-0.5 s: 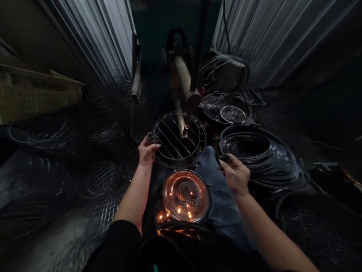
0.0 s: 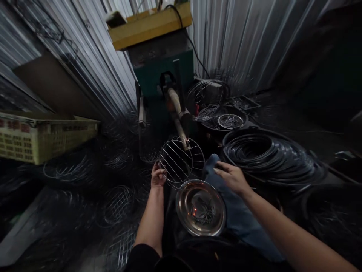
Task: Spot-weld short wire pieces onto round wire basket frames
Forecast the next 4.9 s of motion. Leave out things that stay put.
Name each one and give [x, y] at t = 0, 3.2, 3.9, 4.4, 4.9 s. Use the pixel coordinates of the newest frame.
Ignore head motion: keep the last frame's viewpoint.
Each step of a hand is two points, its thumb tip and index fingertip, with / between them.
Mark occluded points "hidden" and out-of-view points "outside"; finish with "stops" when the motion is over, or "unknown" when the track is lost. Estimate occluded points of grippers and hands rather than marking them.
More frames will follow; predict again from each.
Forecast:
round wire basket frame: [181, 162] [186, 166] [182, 166] [180, 166] [169, 162]
left hand: [163, 170]/[159, 160] [172, 160]/[168, 157] [169, 162]/[166, 159] [168, 168]/[164, 163] [165, 175]/[162, 170]
right hand: [214, 168]/[214, 165] [209, 155]/[211, 153] [200, 163]/[200, 161] [206, 169]/[207, 168] [205, 174]/[207, 172]

